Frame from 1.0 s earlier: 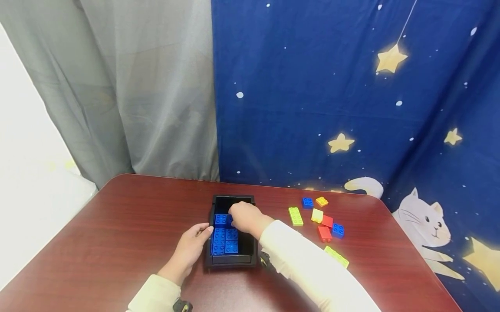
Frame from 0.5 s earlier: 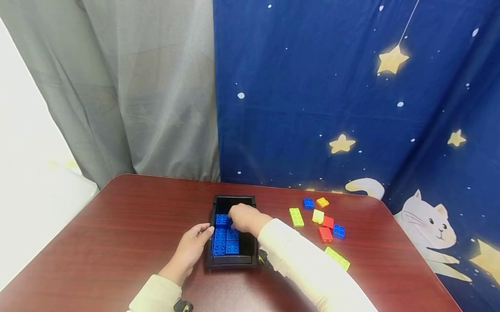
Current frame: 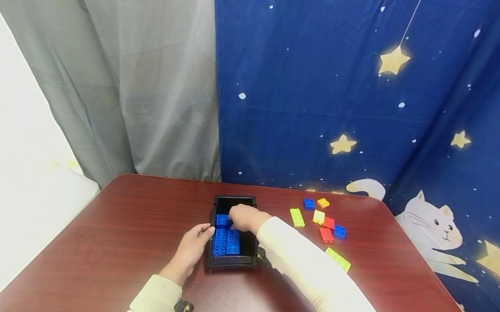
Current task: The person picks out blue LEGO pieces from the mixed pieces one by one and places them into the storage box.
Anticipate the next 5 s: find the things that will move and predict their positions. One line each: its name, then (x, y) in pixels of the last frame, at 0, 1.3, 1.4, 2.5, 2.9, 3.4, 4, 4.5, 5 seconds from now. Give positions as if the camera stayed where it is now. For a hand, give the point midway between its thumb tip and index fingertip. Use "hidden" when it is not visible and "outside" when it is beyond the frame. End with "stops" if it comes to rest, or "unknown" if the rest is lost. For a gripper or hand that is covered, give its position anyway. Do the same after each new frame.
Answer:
right hand: (225, 227) (226, 226) (227, 225) (240, 214) (263, 213) (300, 215) (330, 222) (334, 230) (332, 231)

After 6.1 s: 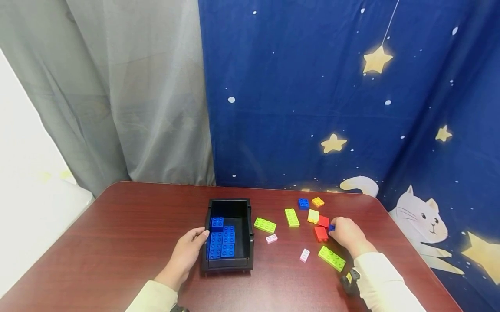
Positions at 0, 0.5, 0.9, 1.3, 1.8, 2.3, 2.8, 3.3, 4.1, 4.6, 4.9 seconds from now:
blue square LEGO brick: (332, 228) (334, 230) (334, 229) (331, 225) (317, 220) (294, 212) (268, 209) (244, 211) (232, 211) (228, 214) (227, 215)
right hand: (327, 234) (329, 236) (330, 235) (326, 229) (312, 221) (291, 213) (264, 209) (239, 210) (226, 212) (224, 215) (223, 217)

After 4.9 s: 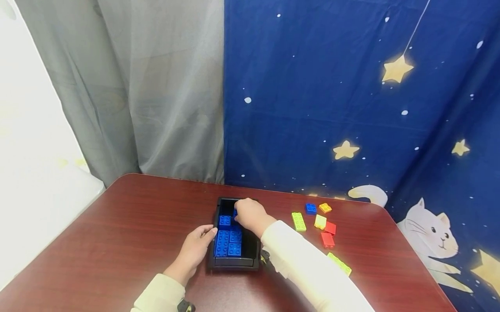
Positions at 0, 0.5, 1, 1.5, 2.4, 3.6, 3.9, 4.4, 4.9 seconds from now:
right hand: (231, 216) (229, 219) (230, 222) (230, 223) (230, 222) (257, 198) (275, 197) (298, 197) (304, 203)

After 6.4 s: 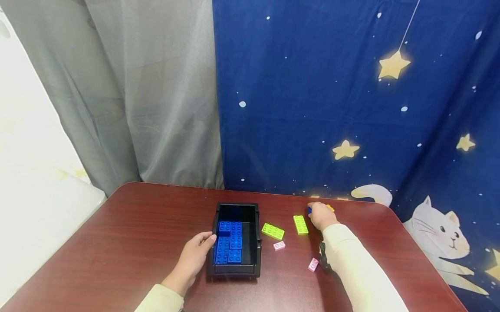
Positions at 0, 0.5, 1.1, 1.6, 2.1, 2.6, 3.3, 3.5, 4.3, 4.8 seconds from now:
blue square LEGO brick: (309, 210) (310, 207) (298, 206) (280, 210) (265, 218) (246, 229) (239, 233) (238, 234) (235, 240) (238, 248)
right hand: (305, 212) (305, 208) (293, 205) (274, 211) (258, 219) (241, 229) (237, 239) (236, 242) (236, 245) (237, 250)

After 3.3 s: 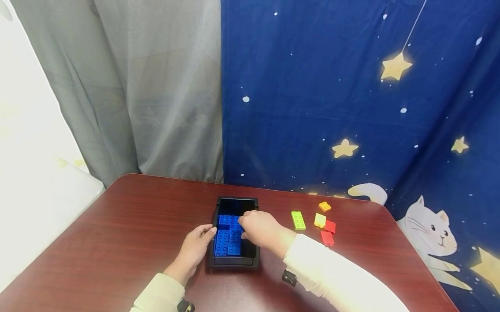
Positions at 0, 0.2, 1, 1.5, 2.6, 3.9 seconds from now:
blue square LEGO brick: (241, 227) (240, 229) (237, 234) (240, 242) (242, 249) hidden
right hand: (237, 233) (236, 236) (236, 239) (236, 244) (240, 252) unknown

